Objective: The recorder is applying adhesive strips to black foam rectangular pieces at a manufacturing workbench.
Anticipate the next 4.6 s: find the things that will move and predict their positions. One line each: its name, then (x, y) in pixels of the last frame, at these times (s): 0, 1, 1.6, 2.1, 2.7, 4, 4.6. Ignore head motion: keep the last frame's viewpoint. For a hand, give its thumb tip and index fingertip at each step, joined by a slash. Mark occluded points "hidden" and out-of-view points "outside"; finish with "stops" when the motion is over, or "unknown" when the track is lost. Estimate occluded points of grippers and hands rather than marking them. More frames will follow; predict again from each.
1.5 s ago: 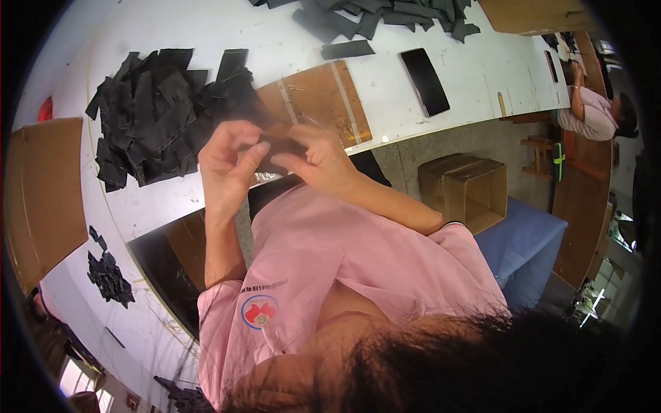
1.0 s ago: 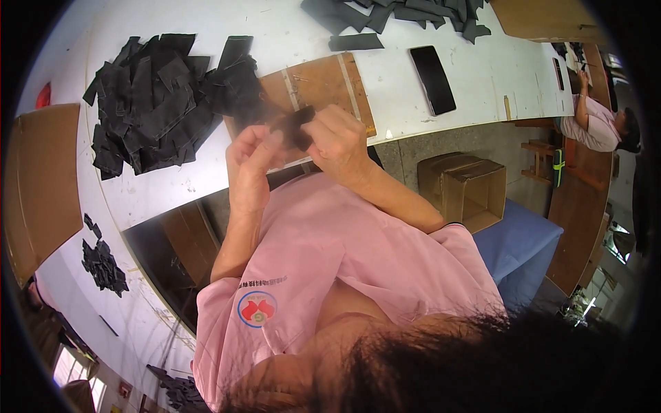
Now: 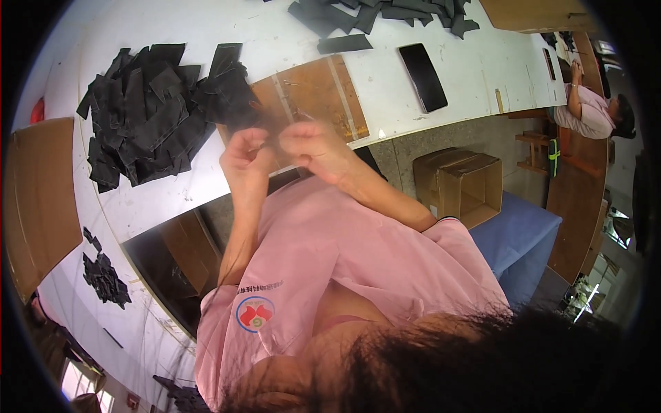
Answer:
black rectangular fabric piece: (277, 148) (247, 129) (235, 112) (264, 121) (261, 105) (260, 111) (253, 115)
left hand: (266, 147)/(264, 135) (227, 125)/(227, 103) (220, 113)/(236, 87) (260, 123)/(253, 98) (255, 113)/(252, 97) (284, 110)/(277, 106) (235, 119)/(238, 103)
right hand: (282, 141)/(279, 145) (255, 104)/(265, 111) (244, 91)/(258, 108) (261, 102)/(272, 115) (261, 92)/(267, 104) (273, 119)/(284, 115) (267, 125)/(283, 112)

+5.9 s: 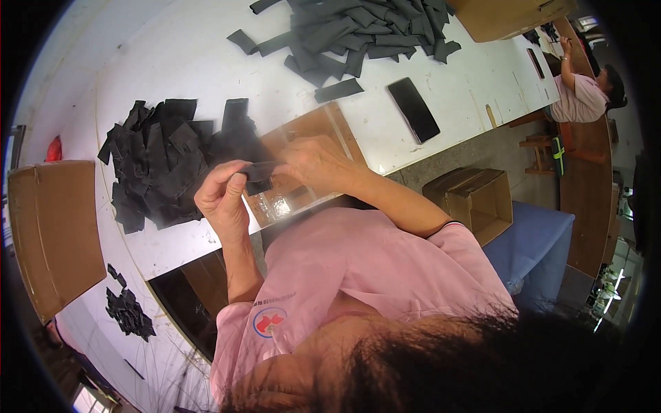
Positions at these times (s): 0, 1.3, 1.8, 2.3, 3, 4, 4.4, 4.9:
black rectangular fabric piece: (259, 173) (261, 172) (258, 167) (254, 164) (246, 162) hidden hidden hidden
black rectangular fabric piece: hidden hidden hidden hidden hidden (235, 113) (231, 106) (213, 156)
left hand: (240, 177)/(238, 166) (253, 171)/(250, 161) (246, 167)/(249, 156) (238, 164)/(240, 155) (254, 172)/(254, 160) (233, 129)/(225, 125) (231, 114)/(221, 114) (216, 161)/(196, 155)
right hand: (275, 175)/(294, 166) (275, 173)/(292, 167) (268, 175)/(284, 170) (265, 174)/(282, 167) (267, 175)/(280, 168) (355, 32)/(349, 44) (348, 140)/(352, 146) (343, 134)/(349, 137)

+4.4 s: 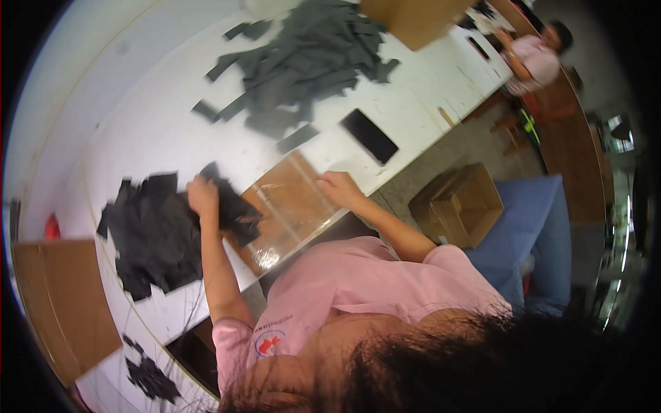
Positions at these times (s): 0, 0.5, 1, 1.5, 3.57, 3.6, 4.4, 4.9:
black rectangular fabric piece: (210, 173) (202, 221) (224, 246) (225, 250) (228, 248) (227, 248) (229, 242) (228, 242)
left hand: (211, 181)/(203, 182) (206, 225)/(187, 223) (229, 244)/(216, 241) (228, 249)/(218, 247) (229, 245)/(221, 241) (228, 244)/(221, 241) (231, 238)/(225, 236) (231, 238)/(226, 235)

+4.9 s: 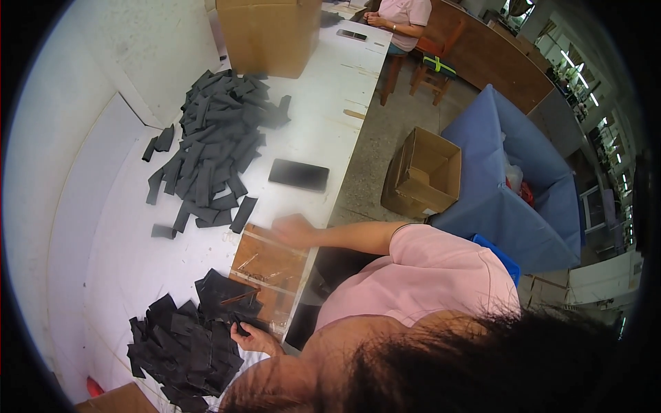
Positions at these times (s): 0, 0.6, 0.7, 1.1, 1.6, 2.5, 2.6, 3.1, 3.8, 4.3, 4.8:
black rectangular fabric piece: (241, 329) (237, 329) (236, 328) (237, 331) (237, 333) (238, 333) (238, 332) (238, 335) (275, 327) (308, 276) (303, 271)
left hand: (241, 325)/(236, 324) (237, 325)/(231, 324) (237, 324)/(231, 323) (237, 326)/(232, 326) (237, 327)/(232, 327) (238, 327)/(233, 327) (238, 327)/(233, 327) (237, 329)/(232, 330) (276, 328)/(259, 323) (300, 273)/(292, 267) (292, 258)/(286, 254)
right hand: (275, 232)/(280, 231) (271, 233)/(276, 233) (271, 233)/(276, 233) (271, 234)/(277, 233) (271, 236)/(276, 236) (272, 237)/(276, 236) (272, 237)/(277, 236) (271, 236)/(275, 236) (277, 234)/(281, 233) (307, 268)/(305, 270) (301, 276)/(303, 277)

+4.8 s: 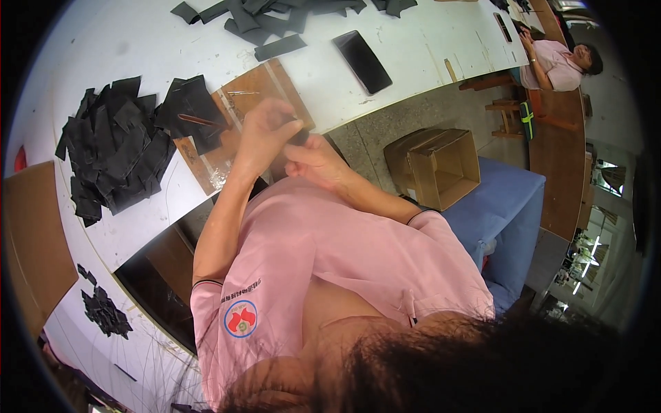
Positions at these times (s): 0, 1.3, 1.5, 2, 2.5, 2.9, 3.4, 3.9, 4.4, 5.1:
black rectangular fabric piece: (293, 145) (292, 116) (295, 112) (291, 112) (286, 117) (231, 126) (244, 136) (238, 140) (238, 123) (237, 137)
left hand: (294, 124)/(291, 115) (265, 136)/(260, 139) (264, 136)/(259, 139) (261, 138)/(256, 134) (257, 137)/(254, 135) (218, 134)/(213, 134) (243, 139)/(239, 139) (231, 147)/(225, 137) (219, 134)/(215, 128) (233, 134)/(227, 129)
right hand: (288, 148)/(288, 151) (277, 126)/(280, 121) (279, 119)/(280, 118) (278, 116)/(276, 119) (269, 130)/(271, 125) (272, 125)/(277, 131) (253, 147)/(259, 146) (245, 137)/(244, 142) (238, 130)/(238, 138) (237, 127)/(243, 126)

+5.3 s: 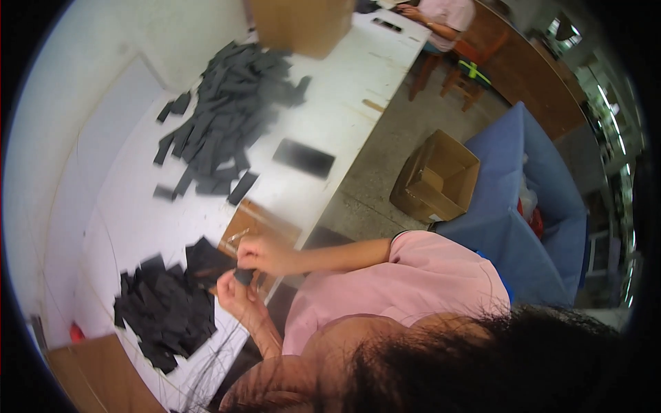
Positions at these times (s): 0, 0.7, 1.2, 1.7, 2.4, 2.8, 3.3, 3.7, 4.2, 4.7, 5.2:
black rectangular fabric piece: (244, 276) (201, 274) (210, 271) (210, 267) (220, 256) (217, 265) (171, 196) hidden hidden hidden hidden
black rectangular fabric piece: hidden hidden hidden hidden hidden hidden hidden (228, 274) (250, 284) (270, 284) (246, 261)
left hand: (237, 274)/(235, 274) (193, 279)/(186, 258) (206, 278)/(199, 263) (205, 275)/(202, 268) (223, 258)/(221, 256) (204, 273)/(199, 266) (208, 270)/(204, 268) (215, 267)/(214, 272) (253, 296)/(250, 296) (246, 287)/(245, 282) (252, 273)/(251, 273)
right hand: (241, 265)/(244, 262) (204, 259)/(210, 264) (213, 261)/(221, 264) (210, 254)/(216, 251) (229, 272)/(238, 260) (225, 272)/(236, 258) (184, 212)/(193, 225) (249, 245)/(254, 252) (253, 280)/(257, 276) (266, 281)/(269, 274) (254, 277)/(252, 268)

